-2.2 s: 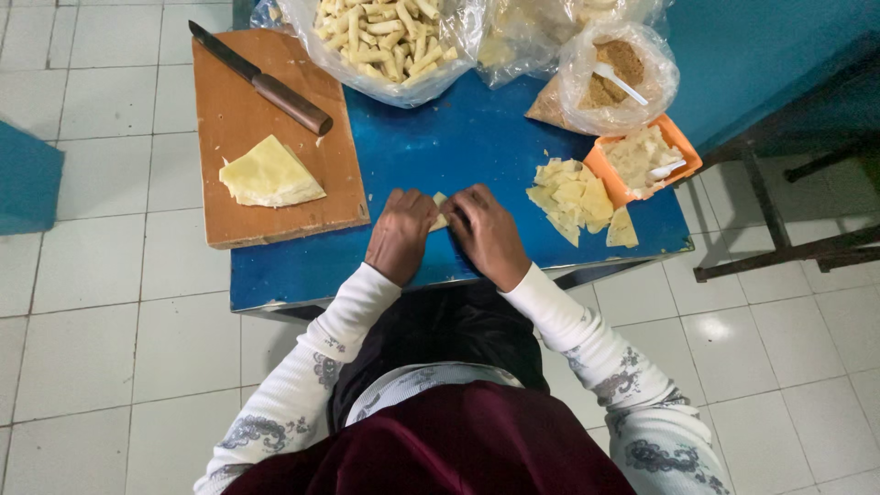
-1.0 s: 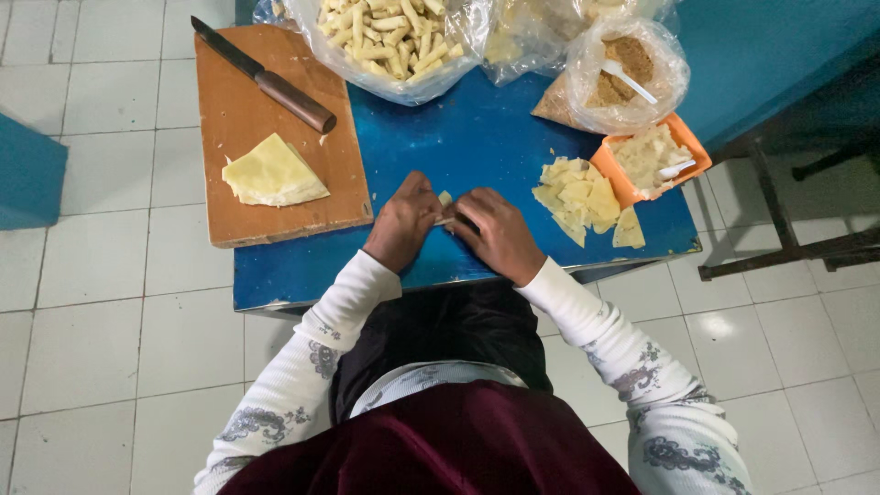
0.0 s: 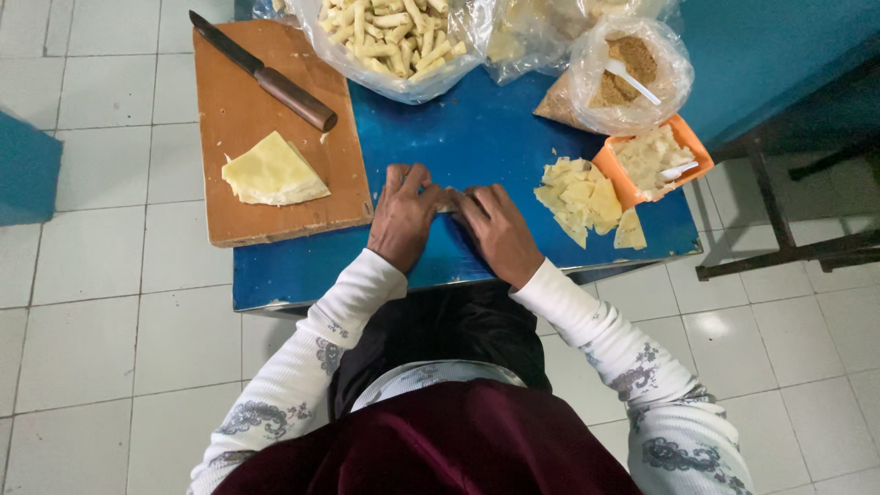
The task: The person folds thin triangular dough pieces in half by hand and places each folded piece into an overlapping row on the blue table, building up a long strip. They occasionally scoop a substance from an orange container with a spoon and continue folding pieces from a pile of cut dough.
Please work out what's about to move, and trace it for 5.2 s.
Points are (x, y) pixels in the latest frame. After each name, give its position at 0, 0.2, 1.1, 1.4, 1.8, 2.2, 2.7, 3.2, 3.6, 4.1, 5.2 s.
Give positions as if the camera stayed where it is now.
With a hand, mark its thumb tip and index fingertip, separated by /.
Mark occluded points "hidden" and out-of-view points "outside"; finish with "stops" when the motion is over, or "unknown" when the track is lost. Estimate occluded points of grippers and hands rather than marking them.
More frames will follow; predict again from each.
small rolled dough stick: (444, 203) (445, 201) (446, 180) (443, 187) (447, 219) (441, 233) hidden hidden hidden hidden hidden
stack of triangular dough sheets: (272, 169) (272, 169) (272, 169) (272, 169) (272, 169) (272, 169) (272, 169) (261, 147) (377, 142) (423, 175) (428, 195)
left hand: (441, 204)/(444, 197) (437, 205)/(438, 195) (333, 190)/(334, 170) (408, 224)/(403, 183) (437, 228)/(435, 212) (434, 242)/(431, 228) (243, 185)/(236, 174) (274, 183)/(256, 168) (378, 175)/(356, 150) (423, 190)/(413, 184) (422, 209)/(419, 209)
right hand: (459, 216)/(455, 196) (464, 213)/(459, 199) (461, 184)/(456, 172) (456, 189)/(449, 178) (474, 216)/(459, 201) (450, 247)/(446, 229) (318, 169)/(309, 145) (295, 156)/(306, 150) (406, 146)/(399, 142) (436, 188)/(441, 179) (438, 211)/(445, 200)

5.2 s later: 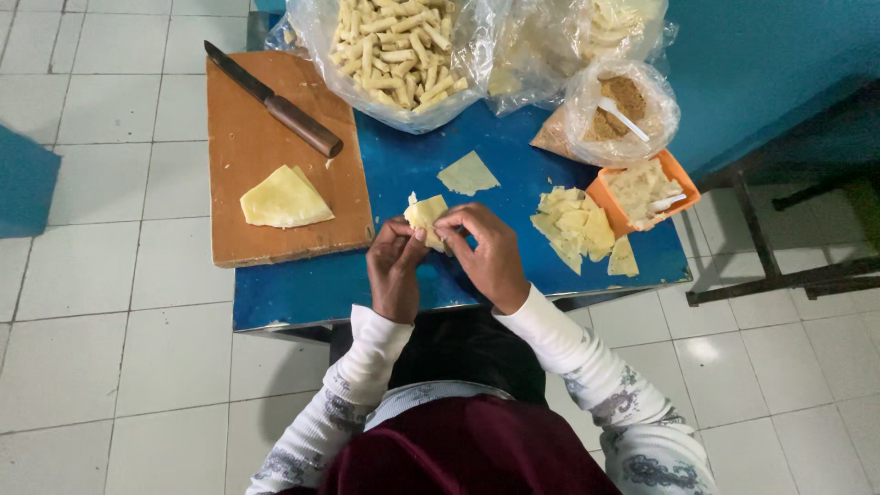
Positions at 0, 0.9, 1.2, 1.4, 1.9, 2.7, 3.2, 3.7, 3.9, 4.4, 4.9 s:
thin triangular dough sheet: hidden hidden hidden hidden (437, 218) (486, 161) (471, 186) (474, 185) (474, 185) (474, 185) hidden
thin triangular dough sheet: hidden hidden hidden hidden hidden hidden hidden hidden hidden (433, 218) (468, 211)
left hand: (420, 232)/(417, 232) (401, 235)/(397, 235) (404, 232)/(404, 232) (409, 231)/(415, 230) (435, 236)/(417, 230) (409, 234)/(398, 230) (411, 236)/(403, 229) (416, 235)/(413, 226) (421, 234)/(415, 228) (426, 239)/(414, 240) (404, 232)/(404, 227)
right hand: (437, 235)/(444, 224) (473, 198)/(470, 192) (467, 204)/(463, 193) (431, 239)/(439, 219) (444, 235)/(444, 234) (496, 174)/(497, 170) (474, 211)/(473, 203) (425, 245)/(432, 221) (430, 241)/(440, 222) (440, 227)/(442, 222) (485, 204)/(483, 205)

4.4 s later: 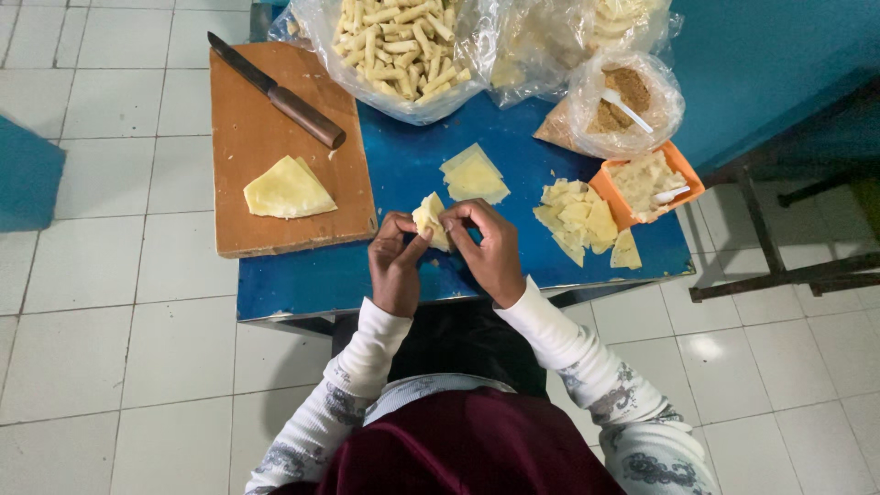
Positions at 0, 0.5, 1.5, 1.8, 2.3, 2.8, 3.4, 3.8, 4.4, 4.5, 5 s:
thin triangular dough sheet: (436, 210) (471, 205) (477, 181) (477, 181) (477, 181) (477, 181) hidden hidden hidden hidden hidden
thin triangular dough sheet: hidden hidden hidden hidden (444, 216) (464, 220) (477, 203) (509, 165) (477, 194) (478, 183) (478, 183)
left hand: (429, 233)/(417, 233) (407, 225)/(407, 221) (412, 228)/(408, 220) (413, 224)/(419, 220) (433, 231)/(424, 223) (437, 230)/(425, 223) (430, 229)/(418, 224) (420, 227)/(411, 219) (416, 226)/(407, 219) (420, 226)/(412, 221) (426, 229)/(413, 224)
right hand: (443, 220)/(444, 215) (488, 198)/(486, 199) (476, 220)/(468, 205) (435, 231)/(443, 219) (459, 227)/(453, 230) (478, 220)/(474, 224) (504, 211)/(496, 208) (516, 179)/(514, 173) (479, 219)/(475, 206) (460, 229)/(463, 213) (463, 216)/(467, 216)

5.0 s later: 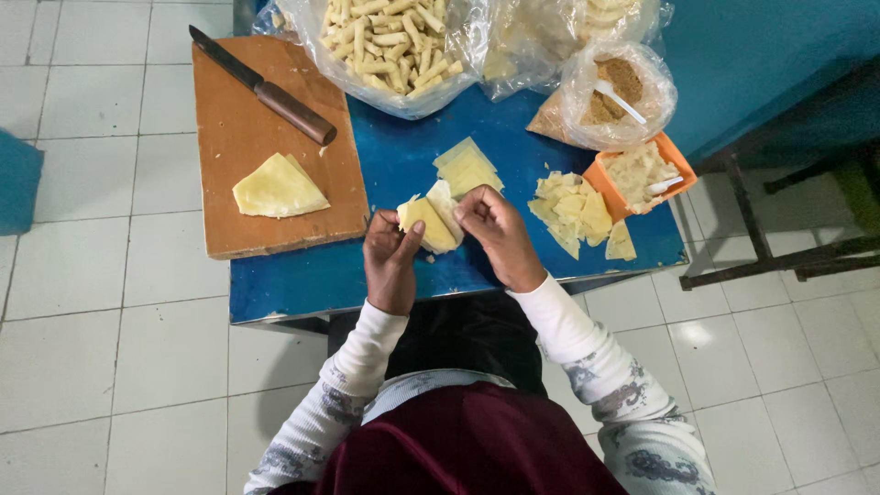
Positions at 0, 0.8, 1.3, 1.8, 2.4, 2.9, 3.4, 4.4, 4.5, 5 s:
stack of triangular dough sheets: (426, 224) (416, 218) (423, 218) (426, 219) (428, 224) (413, 214) (423, 214) (425, 228) (422, 224) (411, 211)
thin triangular dough sheet: (445, 205) (470, 194) (472, 187) (472, 187) hidden hidden hidden hidden hidden hidden
thin triangular dough sheet: hidden hidden hidden (434, 208) (477, 198) (469, 196) (470, 186) hidden hidden hidden
left hand: (420, 225)/(406, 220) (404, 225)/(391, 221) (411, 224)/(401, 224) (427, 231)/(416, 221) (409, 228)/(404, 219) (394, 225)/(384, 217) (410, 229)/(406, 229) (416, 226)/(412, 216) (411, 225)/(407, 212) (392, 222)/(390, 211)
right hand: (456, 211)/(460, 211) (481, 222)/(473, 212) (455, 232)/(454, 214) (442, 222)/(442, 212) (497, 187)/(493, 191) (474, 224)/(472, 216) (449, 230)/(453, 214) (486, 200)/(481, 201) (510, 193)/(504, 191) (484, 242)/(474, 229)

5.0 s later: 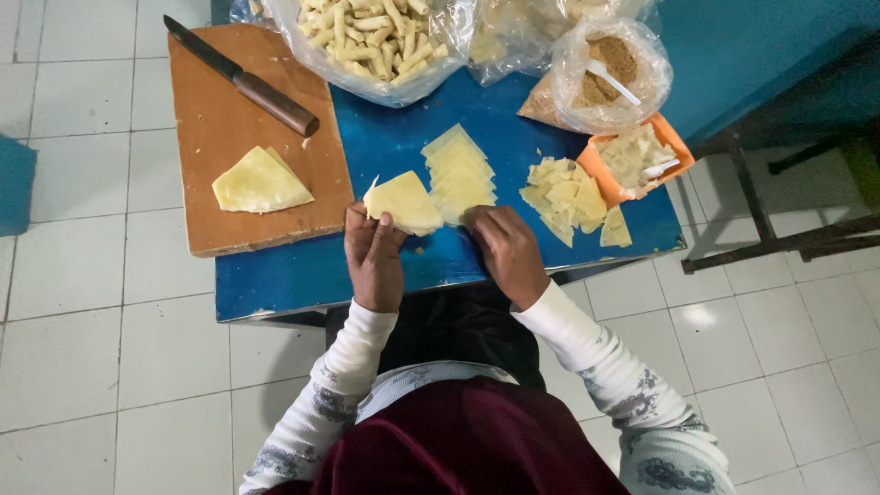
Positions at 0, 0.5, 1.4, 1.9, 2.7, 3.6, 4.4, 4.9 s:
stack of triangular dough sheets: (403, 202) (416, 206) (423, 214) (420, 213) (399, 209) (421, 217) (425, 220) (407, 215)
thin triangular dough sheet: hidden hidden (428, 210) (466, 199) (464, 217) hidden hidden hidden
thin triangular dough sheet: hidden hidden hidden hidden hidden hidden (452, 212) (504, 199)
left hand: (383, 214)/(381, 202) (402, 213)/(399, 211) (423, 222)/(416, 217) (401, 210)/(397, 207) (378, 216)/(377, 205) (416, 225)/(414, 220) (410, 219)/(413, 216) (382, 219)/(383, 216)
right hand: (478, 231)/(468, 218) (450, 229)/(450, 211) (425, 231)/(439, 217) (491, 191)/(493, 195) (472, 248)/(460, 229) (435, 219)/(437, 213) (473, 207)/(458, 206) (509, 203)/(508, 196)

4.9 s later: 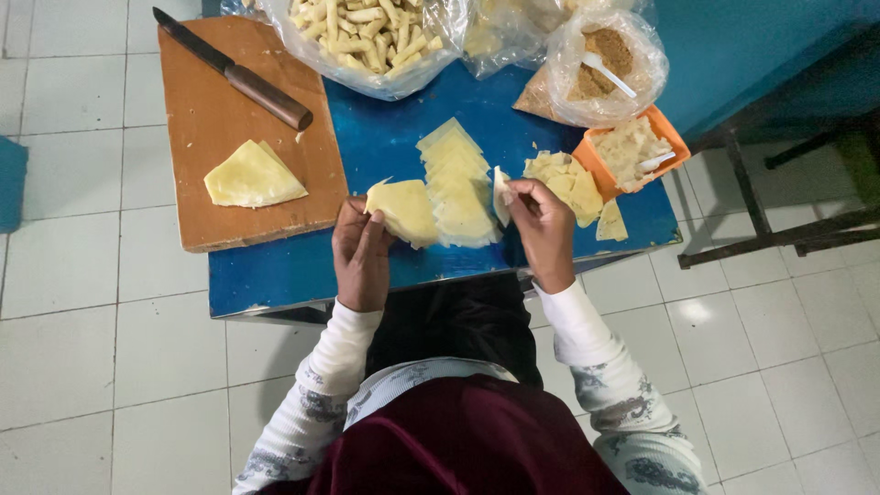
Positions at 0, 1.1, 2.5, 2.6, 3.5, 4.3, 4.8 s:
stack of triangular dough sheets: (403, 210) (404, 215) (431, 233) (430, 233) (369, 236) (249, 170) (249, 170)
thin triangular dough sheet: (500, 194) (457, 230) hidden hidden hidden hidden hidden
thin triangular dough sheet: hidden hidden (453, 219) (463, 222) (471, 240) (463, 249) (463, 249)
left hand: (377, 214)/(379, 211) (388, 214)/(360, 193) (428, 240)/(421, 218) (423, 240)/(418, 217) (333, 245)/(328, 230) (227, 180)/(191, 152) (219, 178)/(201, 154)
right hand: (505, 198)/(504, 191) (460, 235)/(460, 216) (453, 235)/(452, 225) (470, 227)/(464, 221) (470, 262)/(460, 246) (584, 215)/(581, 199) (605, 182)/(627, 157)

